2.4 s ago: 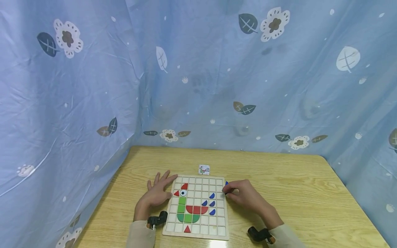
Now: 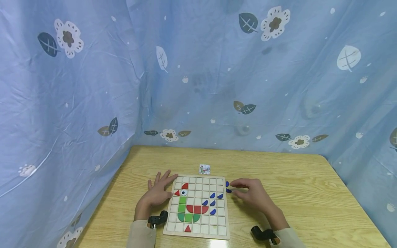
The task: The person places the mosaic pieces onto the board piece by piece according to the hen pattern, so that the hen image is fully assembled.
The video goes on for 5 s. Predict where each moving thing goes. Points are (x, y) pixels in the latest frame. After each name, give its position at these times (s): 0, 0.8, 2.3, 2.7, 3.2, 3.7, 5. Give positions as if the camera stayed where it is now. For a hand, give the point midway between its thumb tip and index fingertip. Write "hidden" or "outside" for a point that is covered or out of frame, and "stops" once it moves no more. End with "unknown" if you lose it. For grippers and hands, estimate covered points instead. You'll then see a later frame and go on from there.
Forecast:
blue semicircle mosaic piece: (228, 191) (228, 190) (223, 202) stops
blue semicircle mosaic piece: (227, 184) (227, 184) (227, 184) (227, 184) (227, 184) (227, 184) (232, 191)
right hand: (233, 190) (229, 192) (223, 205) (220, 207) (219, 209) (219, 208) (232, 192)

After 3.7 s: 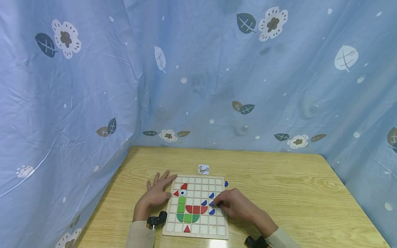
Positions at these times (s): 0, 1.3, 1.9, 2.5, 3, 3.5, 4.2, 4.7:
blue semicircle mosaic piece: (226, 183) (231, 191) (232, 191) (233, 194) (227, 201) (221, 210) stops
right hand: (218, 208) (231, 192) (230, 191) (232, 195) (226, 203) (220, 214) (218, 217) (225, 211)

